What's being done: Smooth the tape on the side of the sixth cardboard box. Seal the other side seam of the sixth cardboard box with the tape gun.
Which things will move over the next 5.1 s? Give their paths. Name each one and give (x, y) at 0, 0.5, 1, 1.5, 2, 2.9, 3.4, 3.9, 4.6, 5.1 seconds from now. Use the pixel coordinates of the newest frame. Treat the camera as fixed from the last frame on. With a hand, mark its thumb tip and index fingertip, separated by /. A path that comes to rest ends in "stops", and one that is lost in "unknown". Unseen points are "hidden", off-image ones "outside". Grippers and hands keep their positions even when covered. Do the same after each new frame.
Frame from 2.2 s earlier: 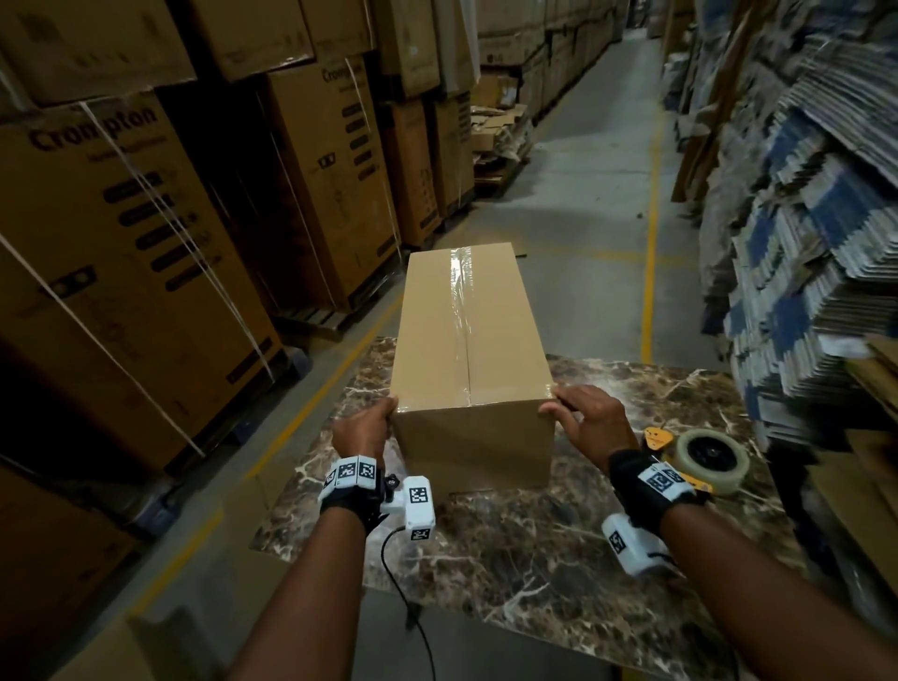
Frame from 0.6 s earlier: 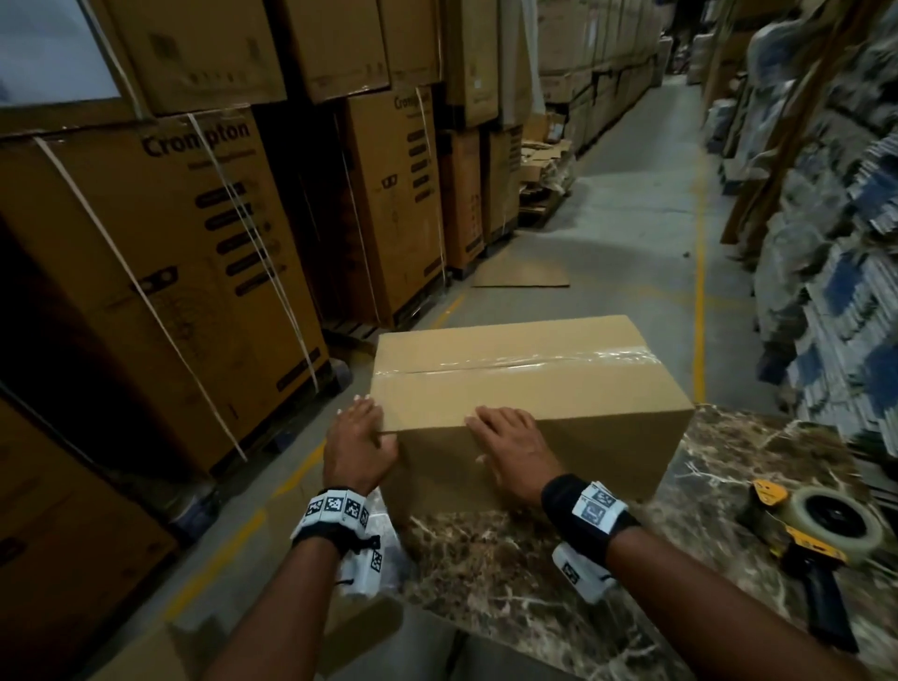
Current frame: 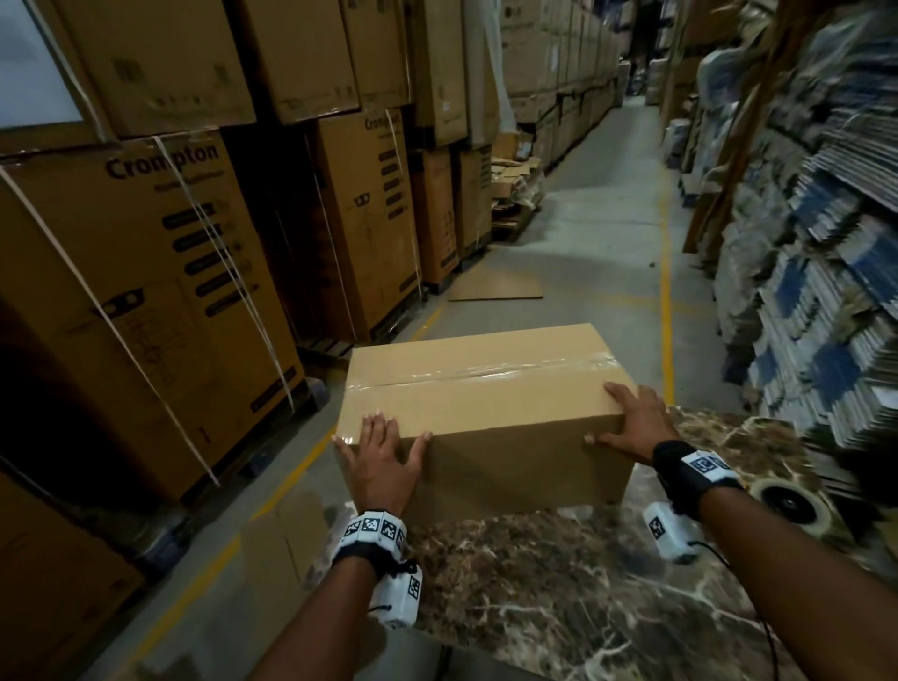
taped cardboard box: (484, 411) (473, 423) (487, 440) (506, 453) (507, 480) (502, 492) (506, 494) (521, 491) (522, 474) (525, 486)
orange and black tape gun: (789, 511) (789, 511) (789, 511) (789, 511) (789, 511) (789, 511) (774, 524) (769, 505) (759, 469) (639, 439)
left hand: (425, 434)/(395, 420) (475, 435)/(455, 422) (608, 479)/(552, 444) (602, 524)/(548, 461) (543, 589)/(520, 512) (570, 521)/(543, 496) (620, 514)/(567, 475) (639, 533)/(577, 487) (643, 568)/(592, 495) (474, 507)/(492, 517)
right hand: (586, 440)/(609, 386) (604, 472)/(614, 421) (638, 501)/(614, 464) (673, 490)/(657, 451) (613, 501)/(593, 437) (654, 496)/(647, 489) (774, 526)/(805, 553) unknown

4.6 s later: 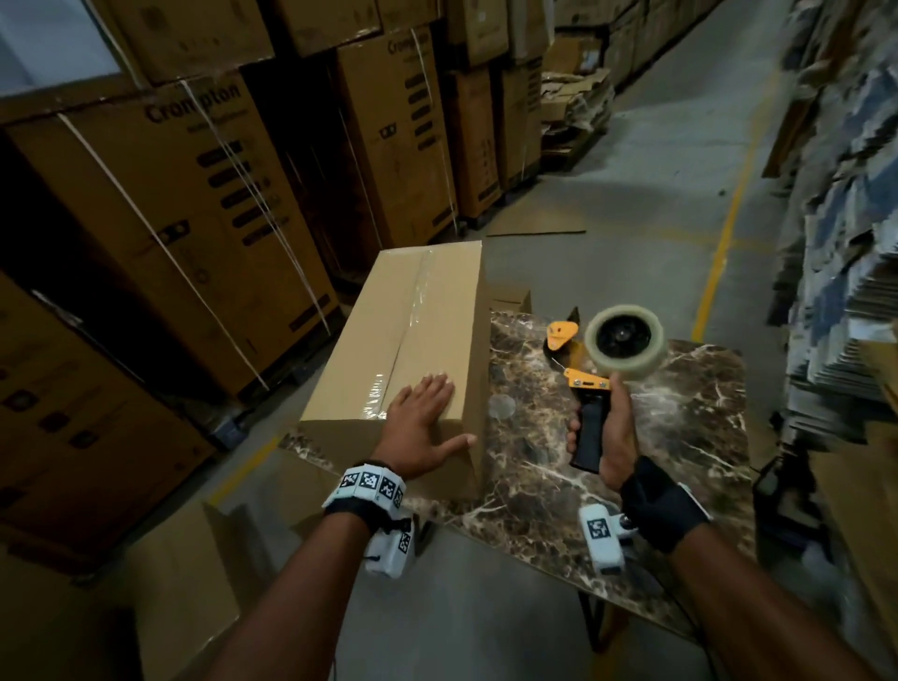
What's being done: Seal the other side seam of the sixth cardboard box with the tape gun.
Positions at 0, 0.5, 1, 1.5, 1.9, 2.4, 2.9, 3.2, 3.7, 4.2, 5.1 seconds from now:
taped cardboard box: (407, 362) (404, 370) (390, 377) (390, 377) (390, 377) (390, 377) (390, 377) (390, 377) (390, 377) (390, 377) (399, 378)
orange and black tape gun: (600, 368) (448, 326) (386, 337) (376, 326) (361, 340) (335, 362) (357, 373) (348, 384) (356, 390) (350, 390) (434, 388)
left hand: (471, 432)/(453, 379) (340, 374)/(358, 384) (322, 347)/(356, 351) (305, 370)/(326, 369) (308, 381)/(315, 379) (296, 394)/(285, 375) (278, 410)/(265, 394) (284, 409)/(275, 396) (298, 409)/(296, 405) (315, 400)/(316, 423) (311, 404)/(314, 421)
right hand: (611, 377)/(575, 409) (481, 334)/(455, 387) (415, 345)/(395, 406) (405, 331)/(390, 390) (390, 335)/(390, 393) (370, 356)/(385, 402) (391, 368)/(419, 405) (386, 375)/(422, 403) (389, 388)/(428, 409) (381, 383)/(429, 413) (475, 377)/(512, 409)

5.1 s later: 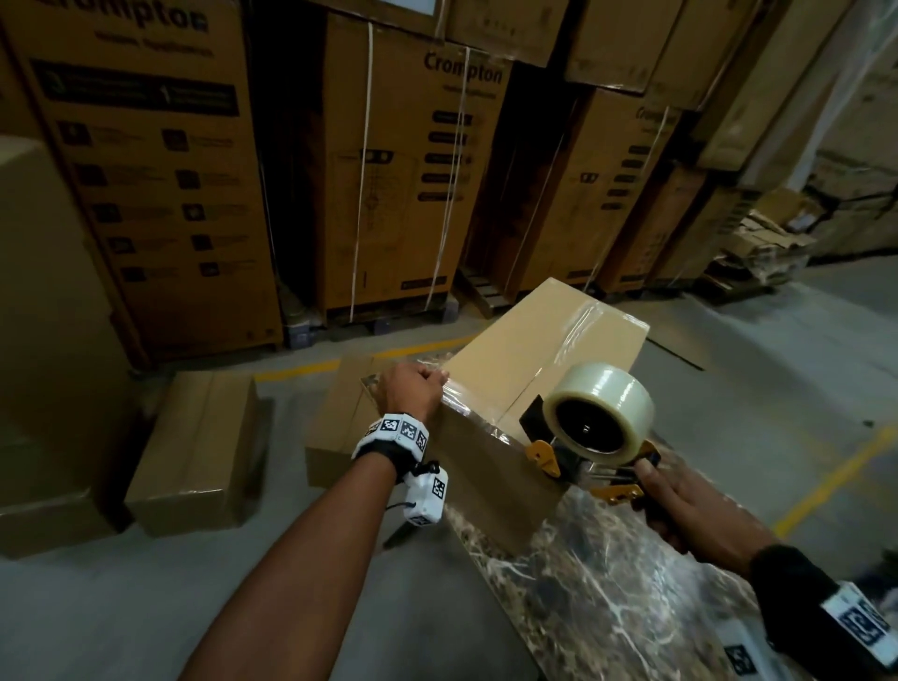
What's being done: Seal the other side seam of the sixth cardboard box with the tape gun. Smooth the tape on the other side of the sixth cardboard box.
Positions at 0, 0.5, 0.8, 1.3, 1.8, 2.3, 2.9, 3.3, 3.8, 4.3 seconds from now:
taped cardboard box: (530, 400) (537, 403) (543, 406) (563, 409) (564, 401) (575, 400) (574, 396) (571, 393) (564, 388) (566, 387)
orange and black tape gun: (589, 438) (600, 442) (634, 471) (695, 526) (709, 517) (706, 545) (695, 580) (721, 577) stops
left hand: (444, 371)/(436, 386) (506, 422)/(454, 383) (511, 425)/(456, 380) (538, 427)/(475, 385) (543, 424)/(477, 385) (552, 427)/(484, 422) (552, 427)/(492, 423) (551, 427)/(492, 416) (551, 425)/(493, 410) (550, 427)/(491, 418)
right hand: (641, 456)/(642, 507) (643, 464)/(639, 512) (675, 487)/(660, 535) (725, 554)/(710, 597) (721, 522)/(685, 585) (718, 550)/(664, 597) (665, 612)/(654, 604) (623, 479)/(622, 457) (589, 482)/(623, 456) (599, 470)/(631, 447)

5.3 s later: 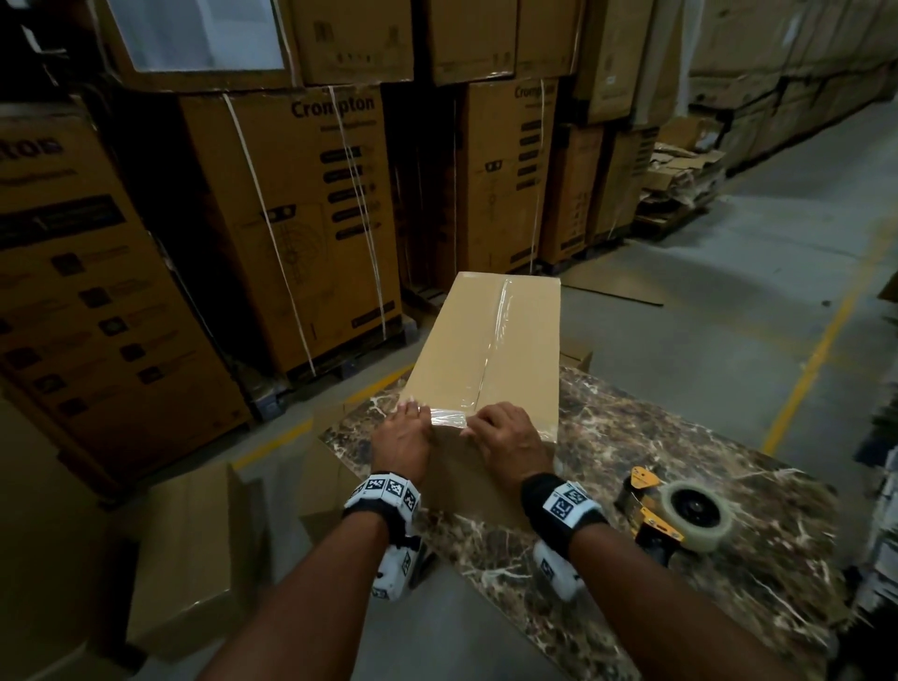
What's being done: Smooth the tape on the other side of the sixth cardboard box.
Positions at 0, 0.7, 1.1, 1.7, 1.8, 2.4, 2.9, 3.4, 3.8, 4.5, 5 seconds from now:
left hand: (416, 425)/(424, 395) (422, 426)/(423, 397) (436, 439)/(426, 405) (476, 433)/(479, 437) (451, 430)/(456, 429) (399, 425)/(395, 407) (401, 409)/(419, 429) (416, 414)/(414, 427) (407, 407)/(400, 420) (401, 413)/(400, 414) (400, 410)/(401, 414)
right hand: (469, 434)/(474, 425) (547, 449)/(546, 441) (532, 443)/(534, 438) (533, 440)/(536, 438) (534, 440)/(535, 439) (535, 440)/(537, 437) (537, 442)/(539, 437) (535, 446)/(537, 439) (532, 438)/(535, 442) (410, 424)/(418, 426) (496, 434)/(511, 438)

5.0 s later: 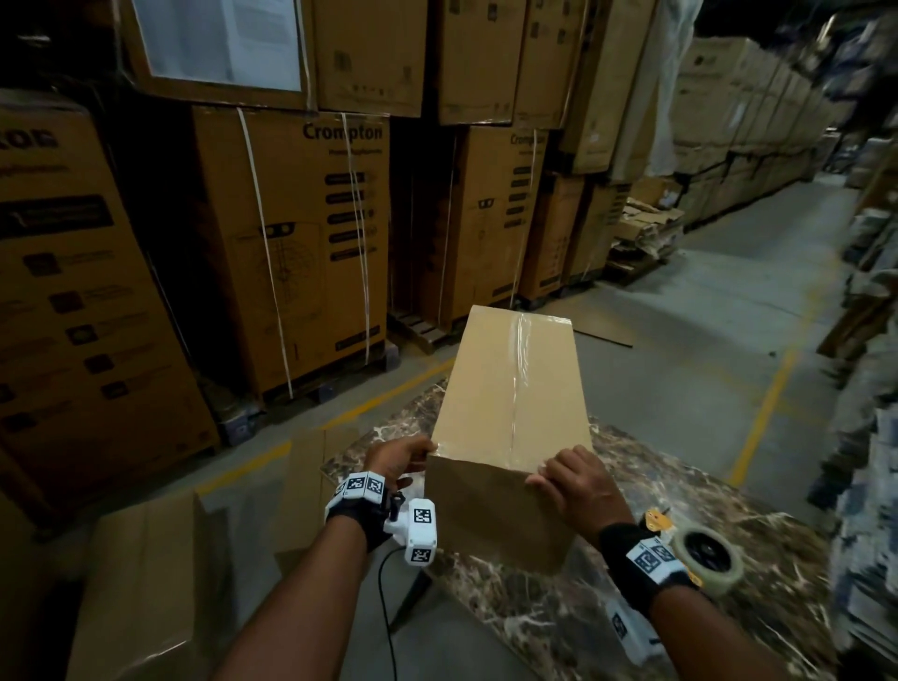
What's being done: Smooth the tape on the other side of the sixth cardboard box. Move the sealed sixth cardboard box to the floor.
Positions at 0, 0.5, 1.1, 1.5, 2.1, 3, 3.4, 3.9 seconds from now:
taped cardboard box: (509, 424) (509, 425) (512, 430) (512, 439) (509, 448) (383, 390) (189, 419) (119, 480)
left hand: (433, 445)/(433, 449) (434, 444)/(433, 448) (425, 435)/(424, 442) (425, 427)/(412, 433) (472, 358)/(457, 378) (314, 329)/(317, 336) (58, 378)/(55, 369) outside
right hand: (536, 475)/(547, 478) (566, 490)/(585, 480) (574, 479)/(582, 487) (586, 461)/(599, 486) (577, 384)/(568, 419) (409, 347)/(407, 348) (188, 388)/(207, 375) (120, 424)/(127, 420)

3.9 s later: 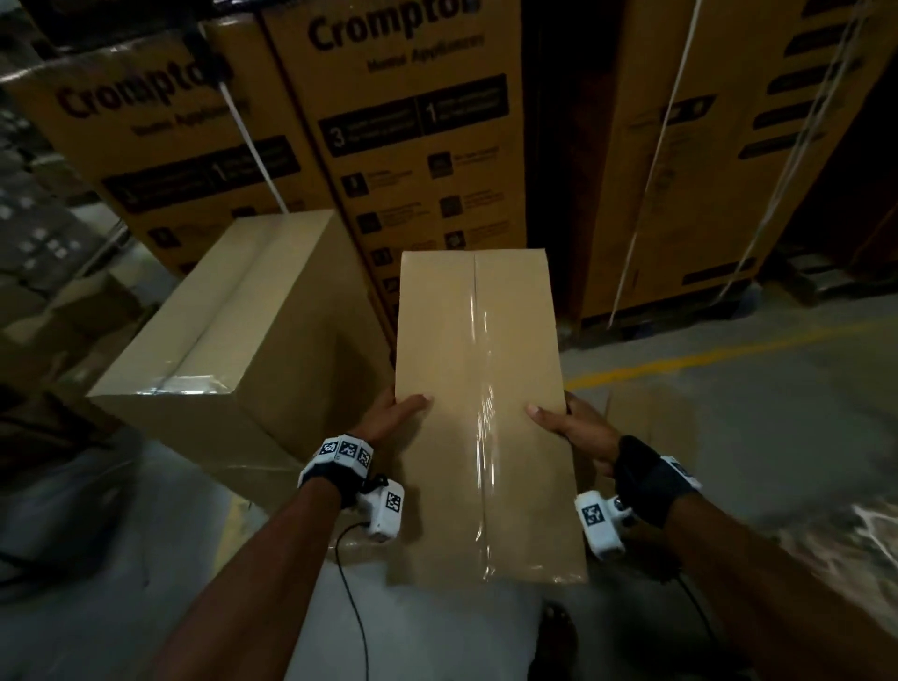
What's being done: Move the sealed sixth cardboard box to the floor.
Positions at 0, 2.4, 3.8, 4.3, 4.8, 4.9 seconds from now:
taped cardboard box: (483, 414) (447, 431) stops
untaped cardboard box: (652, 428) (652, 428) hidden hidden (647, 355) (657, 321)
left hand: (432, 399)/(425, 389) (527, 410)/(532, 413) unknown
right hand: (530, 408)/(528, 394) (639, 435)/(629, 439) unknown

